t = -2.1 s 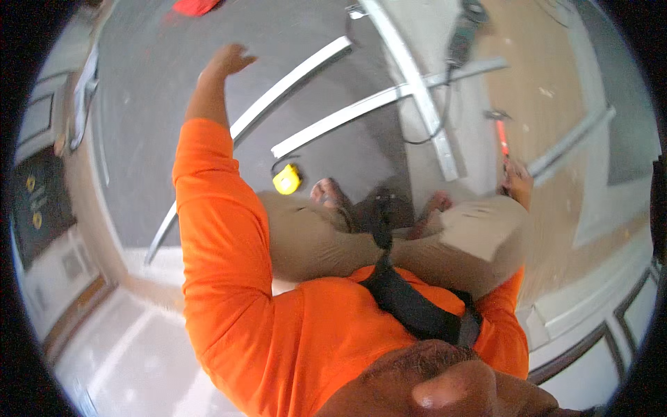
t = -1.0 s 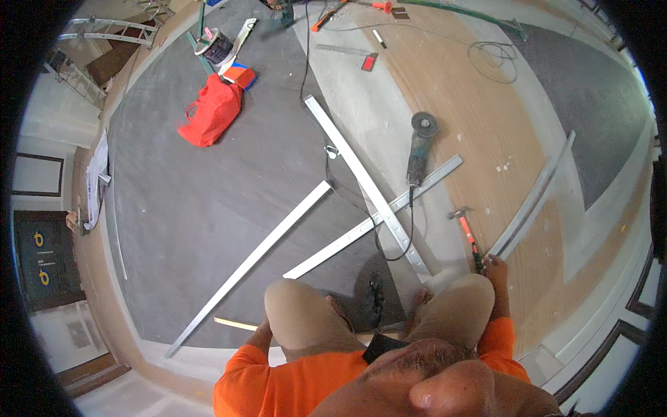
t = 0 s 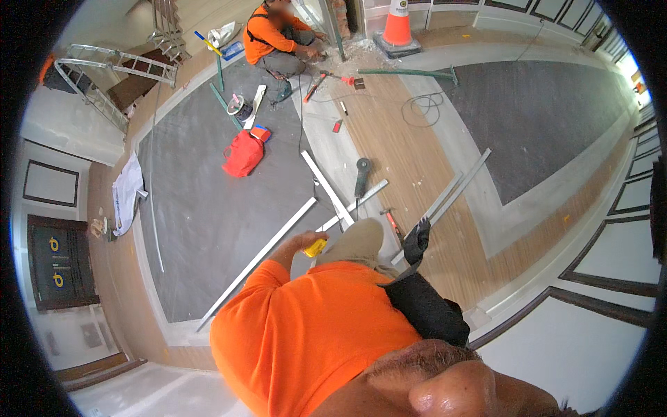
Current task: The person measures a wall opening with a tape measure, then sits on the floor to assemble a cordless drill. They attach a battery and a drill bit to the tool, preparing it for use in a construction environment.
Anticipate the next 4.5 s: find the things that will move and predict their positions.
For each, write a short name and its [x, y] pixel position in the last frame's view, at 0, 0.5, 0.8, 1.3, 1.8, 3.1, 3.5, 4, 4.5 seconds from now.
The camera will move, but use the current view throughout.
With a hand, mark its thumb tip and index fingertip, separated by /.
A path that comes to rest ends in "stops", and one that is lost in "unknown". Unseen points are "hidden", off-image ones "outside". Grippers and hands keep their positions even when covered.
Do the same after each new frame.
yellow tape measure: [315, 247] [329, 238] [373, 178] [454, 96] [457, 53] [440, 31] [441, 47] [441, 52] [433, 55]
left hand: [326, 237]/[325, 244] [339, 230]/[337, 235] [379, 174]/[376, 180] [452, 93]/[454, 100] [449, 55]/[454, 59] [372, 50]/[376, 52] [372, 60]/[372, 61] [366, 58]/[366, 59] [362, 58]/[362, 58]
right hand: [451, 298]/[452, 297] [472, 245]/[471, 246] [488, 189]/[488, 189] [469, 101]/[466, 103] [458, 63]/[450, 58] [457, 55]/[452, 50] [462, 72]/[461, 68] [461, 76]/[461, 74] [462, 74]/[463, 76]

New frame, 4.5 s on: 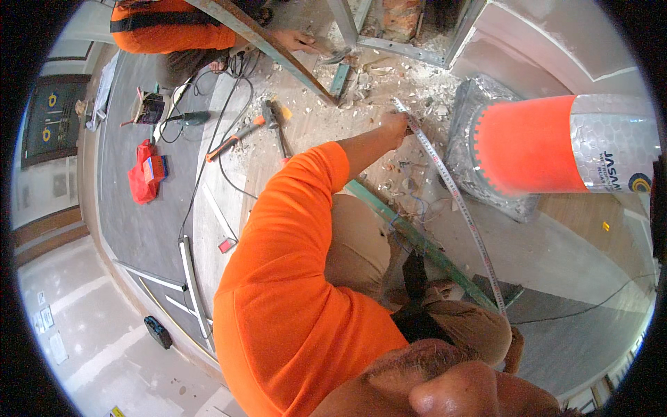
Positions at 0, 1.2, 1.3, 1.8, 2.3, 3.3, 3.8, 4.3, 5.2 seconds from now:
yellow tape measure: [503, 313] [474, 268] [466, 252] [445, 222] [433, 213] [433, 215] [433, 214] [470, 235] [329, 214]
left hand: [408, 115]/[410, 114] [365, 54]/[371, 55] [357, 51]/[364, 53] [363, 44]/[367, 46] [366, 45]/[369, 46] [365, 43]/[368, 44] [364, 44]/[368, 44] [369, 58]/[370, 58] [300, 193]/[305, 194]
right hand: [507, 334]/[509, 328] [479, 252]/[473, 250] [473, 230]/[463, 232] [452, 194]/[442, 200] [439, 184]/[430, 190] [438, 185]/[431, 192] [438, 184]/[431, 192] [469, 212]/[466, 219] [517, 353]/[524, 336]

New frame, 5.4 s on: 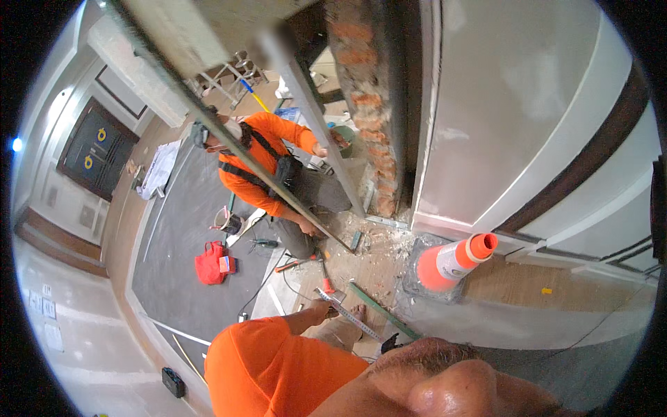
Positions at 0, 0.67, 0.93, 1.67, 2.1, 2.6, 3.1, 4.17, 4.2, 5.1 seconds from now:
yellow tape measure: [352, 318] [386, 282] [535, 319] [566, 88] [555, 37] [563, 52] [554, 67] stops
left hand: [332, 301]/[334, 303] [388, 286]/[391, 291] [355, 171]/[368, 177] [312, 22]/[326, 17] [303, 20]/[315, 18] [296, 24]/[304, 22] [295, 30]/[292, 18] [258, 26]/[272, 20] [257, 27]/[270, 20] [266, 21]/[278, 15]
right hand: [443, 384]/[449, 376] [426, 356]/[432, 343] [530, 313]/[545, 292] [591, 103]/[598, 77] [570, 51]/[572, 22] [564, 63]/[570, 39] [551, 74]/[560, 52] [550, 73]/[559, 52] [549, 73]/[558, 52] [552, 79]/[561, 56]

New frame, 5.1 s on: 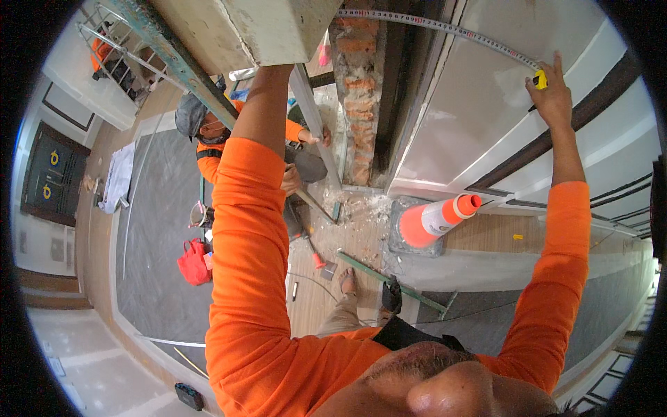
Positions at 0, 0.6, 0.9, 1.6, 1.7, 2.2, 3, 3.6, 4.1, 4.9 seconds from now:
yellow tape measure: [540, 79] [543, 120] [497, 243] [425, 316] [411, 324] [342, 366] outside outside outside hidden
left hand: [266, 7]/outside [315, 60]/[320, 60] [389, 167]/[383, 169] [396, 306]/[402, 301] [379, 316]/[393, 305] [326, 360]/[340, 351] outside outside outside outside
right hand: [531, 79]/[542, 62] [535, 125]/[542, 104] [488, 240]/[491, 226] [411, 295]/[412, 297] [395, 300]/[398, 302] [345, 341]/[346, 351] outside outside outside outside

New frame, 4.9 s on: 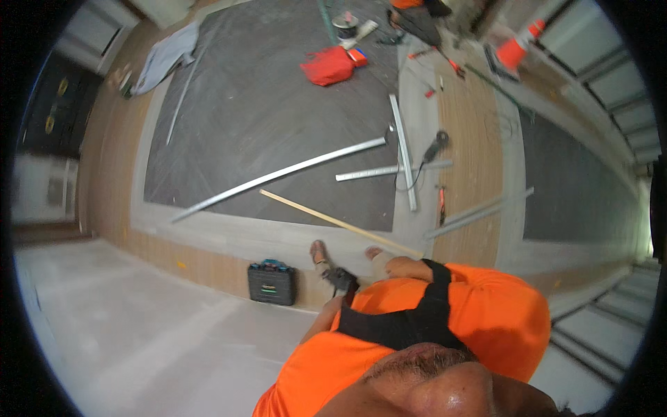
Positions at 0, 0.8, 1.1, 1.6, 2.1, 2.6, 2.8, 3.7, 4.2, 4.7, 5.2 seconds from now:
yellow tape measure: hidden [308, 230] [360, 210] [368, 220] stops
angle grinder: [435, 148] [435, 148] [435, 148] [435, 148] [435, 148] [435, 148] [435, 148] [435, 148] [413, 148] [391, 148] [389, 153]
thin wooden strip: [340, 223] [347, 227] [354, 231] stops
short silver metal channel: [403, 151] [403, 151] [403, 151] [403, 151] [403, 151] [388, 144] [381, 143] [371, 141] stops
short silver metal channel: [392, 170] [392, 170] [392, 170] [392, 170] [392, 170] [392, 170] [392, 170] [392, 170] [392, 170] [392, 170] [406, 168]
longer grey metal strip: [482, 214] [482, 214] [482, 214] [469, 222] [493, 231] stops
shorter grey metal strip: [471, 212] [471, 212] [471, 212] [475, 213] [487, 229] stops
left hand: [348, 301]/[347, 303] [319, 230]/[312, 226] [356, 214]/[357, 208] [367, 221]/[369, 210] [418, 191]/[404, 173] [391, 175]/[384, 168] [383, 173]/[377, 163] [411, 165]/[406, 144] [406, 160]/[399, 149] [382, 160]/[375, 148] [406, 171]/[405, 161]
right hand: [387, 278]/[389, 272] [421, 253]/[422, 258] [445, 232]/[449, 241] [450, 221]/[464, 230] [444, 219]/[453, 217] [433, 214]/[440, 214] [435, 210]/[442, 210] [452, 212]/[462, 215] stops

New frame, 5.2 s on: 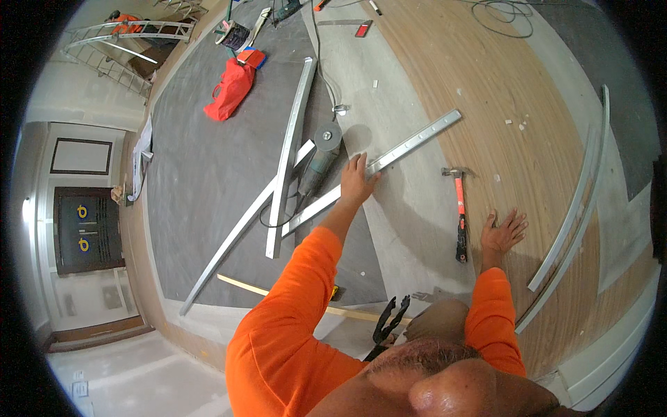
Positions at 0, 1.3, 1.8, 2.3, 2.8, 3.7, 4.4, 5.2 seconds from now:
claw hammer with orange and black handle: [461, 211] [459, 201] [287, 256] [263, 261] [268, 259] [267, 272] stops
black tool case with blue handle: [241, 370] [241, 370] [241, 370] [241, 370] [248, 379] [239, 356] [238, 345] [241, 347]
short silver metal channel: [370, 170] [249, 225] [267, 232] [248, 254] stops
left hand: [375, 174]/[364, 158] [221, 197]/[219, 195] [249, 225]/[243, 224] [229, 255]/[223, 251] [262, 345]/[251, 353] [271, 337]/[261, 334] [275, 332]/[268, 329] [280, 331]/[276, 328]
right hand: [495, 214]/[518, 210] [468, 224]/[479, 217] [329, 255]/[329, 241] [304, 255]/[300, 243] [312, 259]/[311, 247] [302, 253]/[307, 241] [250, 324]/[262, 319] [257, 327]/[264, 324]

